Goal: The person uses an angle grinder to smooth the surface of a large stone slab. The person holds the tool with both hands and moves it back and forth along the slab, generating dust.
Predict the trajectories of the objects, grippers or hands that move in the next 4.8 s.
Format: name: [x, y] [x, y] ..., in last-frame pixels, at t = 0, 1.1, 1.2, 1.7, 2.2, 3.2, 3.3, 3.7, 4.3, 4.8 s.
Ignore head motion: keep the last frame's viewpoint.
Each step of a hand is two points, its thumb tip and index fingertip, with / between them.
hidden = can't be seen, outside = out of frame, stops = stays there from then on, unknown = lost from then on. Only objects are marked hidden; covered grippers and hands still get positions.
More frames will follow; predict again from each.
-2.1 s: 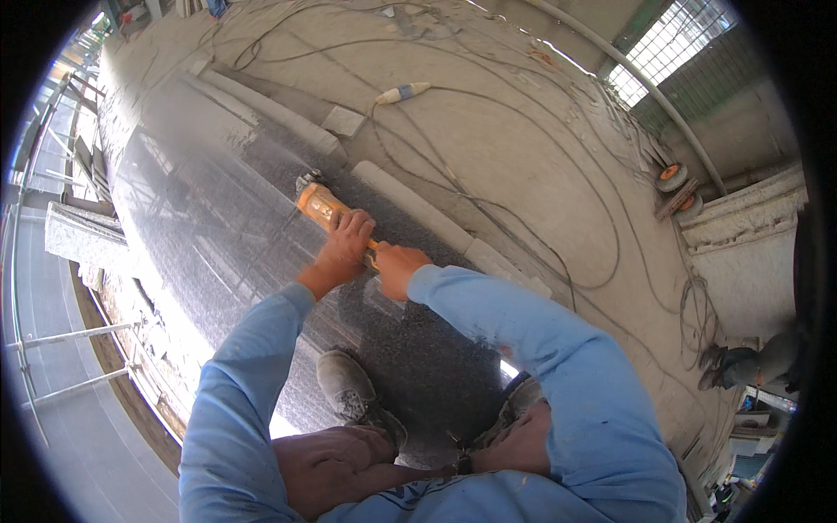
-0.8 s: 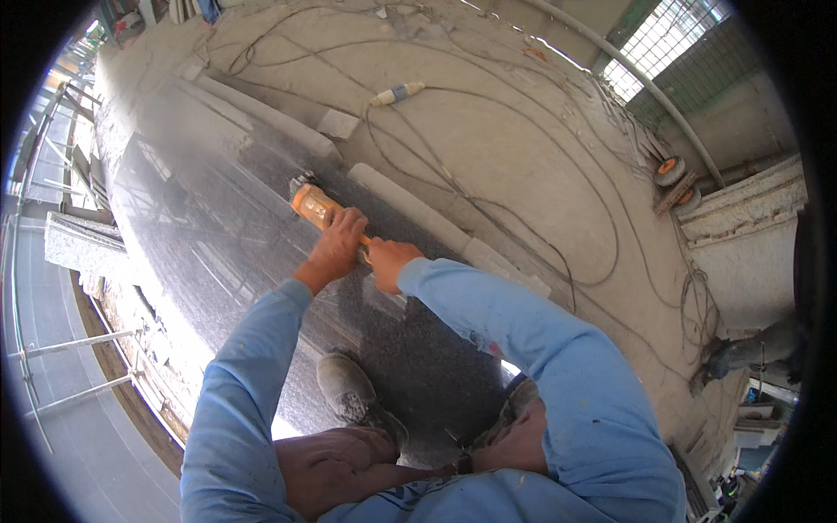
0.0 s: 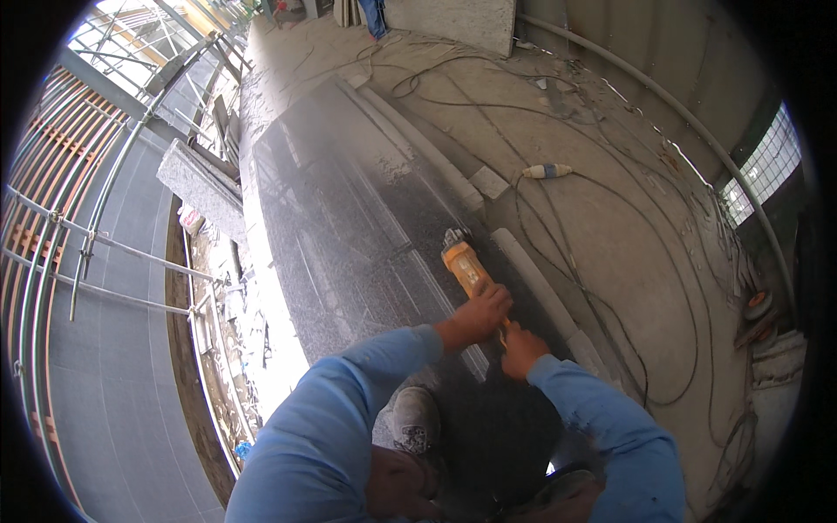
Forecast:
left hand: [493, 331]/[509, 302] [489, 334]/[510, 307] [487, 333]/[507, 305] [481, 319]/[499, 292] [484, 328]/[503, 299] [480, 316]/[499, 290] [479, 314]/[499, 287] [489, 340]/[511, 310] [485, 331]/[507, 303] [481, 320]/[501, 293]
right hand: [507, 356]/[514, 336] [510, 363]/[513, 348] [507, 361]/[511, 345] [499, 346]/[503, 330] [503, 353]/[508, 338] [499, 342]/[502, 327] [498, 339]/[502, 323] [510, 368]/[516, 350] [507, 359]/[511, 341] [500, 348]/[506, 331]

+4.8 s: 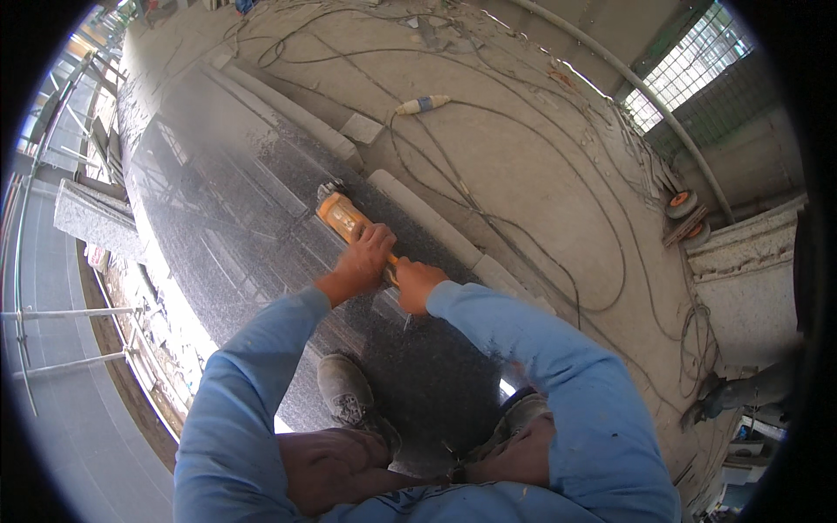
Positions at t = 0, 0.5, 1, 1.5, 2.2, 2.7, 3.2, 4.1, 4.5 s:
orange angle grinder: [349, 222] [365, 241] [354, 230] [350, 222] [365, 240] [358, 232] [355, 228] [364, 240] [355, 230]
left hand: [380, 272]/[392, 239] [400, 293]/[415, 260] [388, 280]/[403, 249] [382, 269]/[393, 239] [400, 295]/[415, 262] [389, 283]/[405, 251] [387, 277]/[400, 245] [401, 290]/[414, 260] [390, 281]/[403, 249]
right hand: [406, 295]/[408, 277] [430, 321]/[432, 302] [416, 306]/[417, 286] [406, 295]/[408, 276] [429, 322]/[430, 302] [418, 309]/[420, 288] [412, 302]/[416, 282] [429, 319]/[431, 299] [418, 305]/[420, 285]

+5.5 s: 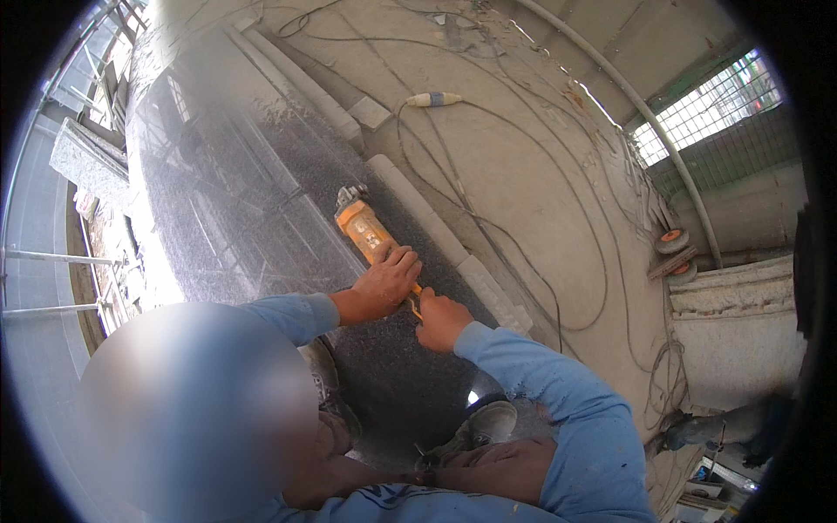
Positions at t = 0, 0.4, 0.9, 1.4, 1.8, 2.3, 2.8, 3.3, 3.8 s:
orange angle grinder: [369, 235] [362, 227] [351, 214] [354, 215] [368, 234] [360, 228] [355, 219] [350, 211] [372, 237]
left hand: [398, 296]/[417, 265] [393, 286]/[410, 257] [383, 268]/[396, 239] [378, 275]/[398, 242] [395, 296]/[414, 263] [391, 286]/[408, 255] [386, 271]/[402, 246] [376, 263]/[395, 235] [400, 294]/[417, 263]
right hand: [421, 328]/[430, 305] [413, 318]/[422, 295] [399, 297]/[409, 274] [402, 303]/[410, 279] [417, 329]/[427, 304] [415, 318]/[421, 297] [408, 304]/[413, 284] [399, 293]/[406, 272] [425, 328]/[429, 306]

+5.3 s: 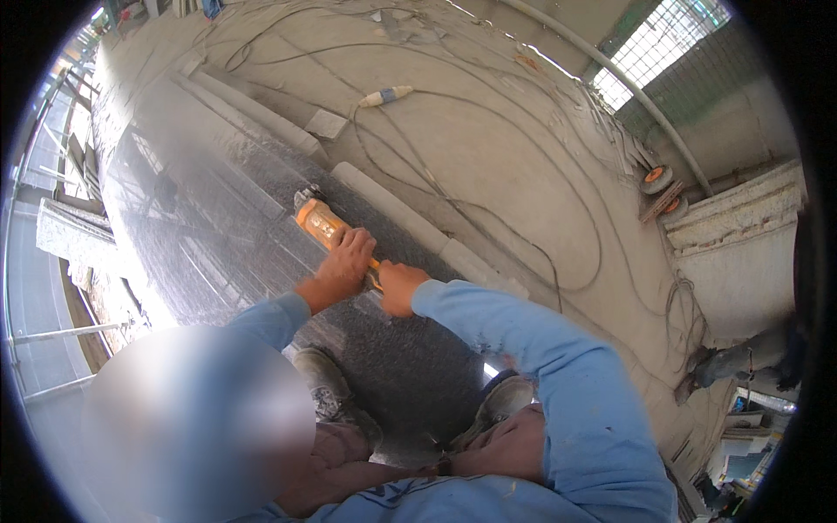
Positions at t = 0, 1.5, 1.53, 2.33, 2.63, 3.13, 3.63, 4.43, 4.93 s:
orange angle grinder: [330, 229] [329, 235] [329, 235] [344, 243] [339, 238] [328, 229] [339, 239] [338, 238] [330, 230]
left hand: [363, 272]/[372, 243] [358, 272]/[370, 248] [359, 273]/[371, 248] [369, 286]/[389, 262] [364, 280]/[382, 257] [346, 270]/[368, 244] [360, 281]/[381, 254] [362, 279]/[381, 255] [351, 267]/[371, 245]
right hand: [389, 299]/[392, 280] [387, 307]/[388, 286] [387, 307]/[388, 286] [413, 323]/[413, 303] [405, 317]/[405, 298] [389, 303]/[389, 282] [400, 315]/[401, 293] [405, 316]/[404, 296] [391, 305]/[390, 284]

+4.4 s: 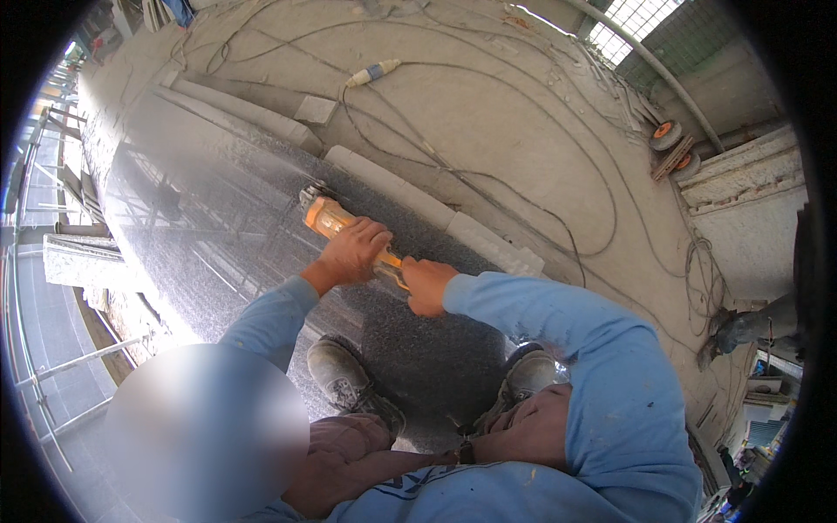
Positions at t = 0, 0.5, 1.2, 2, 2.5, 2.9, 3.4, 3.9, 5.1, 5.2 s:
orange angle grinder: [341, 225] [333, 218] [360, 239] [339, 223] [344, 225] [365, 240] [353, 232] [337, 221] [353, 233] [351, 230]
left hand: [372, 264]/[389, 238] [360, 253]/[376, 228] [392, 282]/[412, 257] [373, 263]/[387, 235] [372, 266]/[391, 238] [399, 280]/[415, 257] [383, 270]/[402, 245] [366, 258]/[381, 232] [384, 273]/[404, 249] [382, 271]/[401, 246]
right hand: [418, 298]/[416, 277] [404, 288]/[400, 266] [440, 319]/[437, 296] [415, 295]/[413, 273] [417, 302]/[414, 277] [445, 321]/[441, 296] [429, 307]/[426, 285] [408, 293]/[405, 271] [429, 311]/[429, 286] [427, 307]/[426, 285]

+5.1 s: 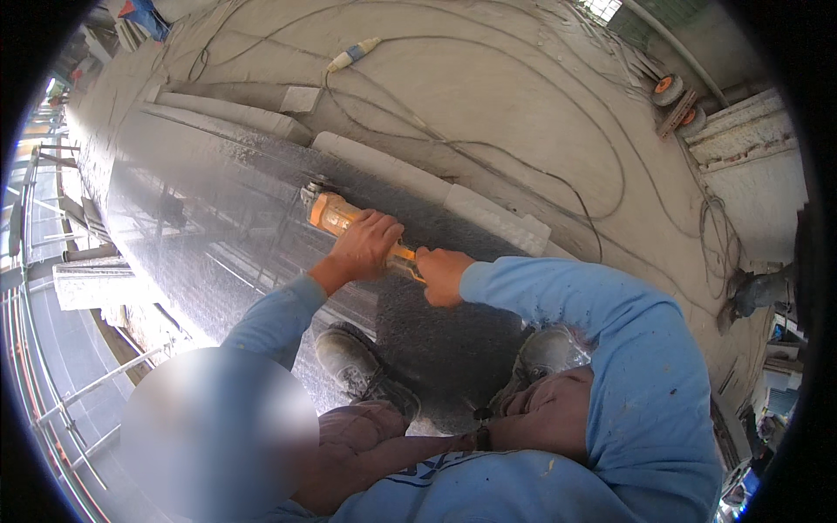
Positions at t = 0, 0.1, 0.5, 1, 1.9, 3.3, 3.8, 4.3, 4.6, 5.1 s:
orange angle grinder: [347, 220] [344, 217] [332, 211] [346, 221] [356, 225] [365, 231] [358, 225] [346, 219] stops
left hand: [383, 256]/[400, 230] [381, 254]/[397, 227] [367, 246]/[382, 219] [380, 253]/[397, 228] [400, 262]/[414, 236] [405, 263]/[421, 240] [402, 262]/[416, 239] [388, 257]/[403, 230] [383, 252]/[393, 227] [379, 254]/[395, 227]
right hand: [432, 291]/[430, 265] [429, 288]/[427, 264] [415, 274]/[412, 252] [431, 290]/[427, 264] [452, 289]/[447, 272] [459, 301]/[454, 278] [454, 294]/[451, 274] [439, 282]/[435, 263] [430, 273]/[425, 258] [431, 283]/[425, 261]

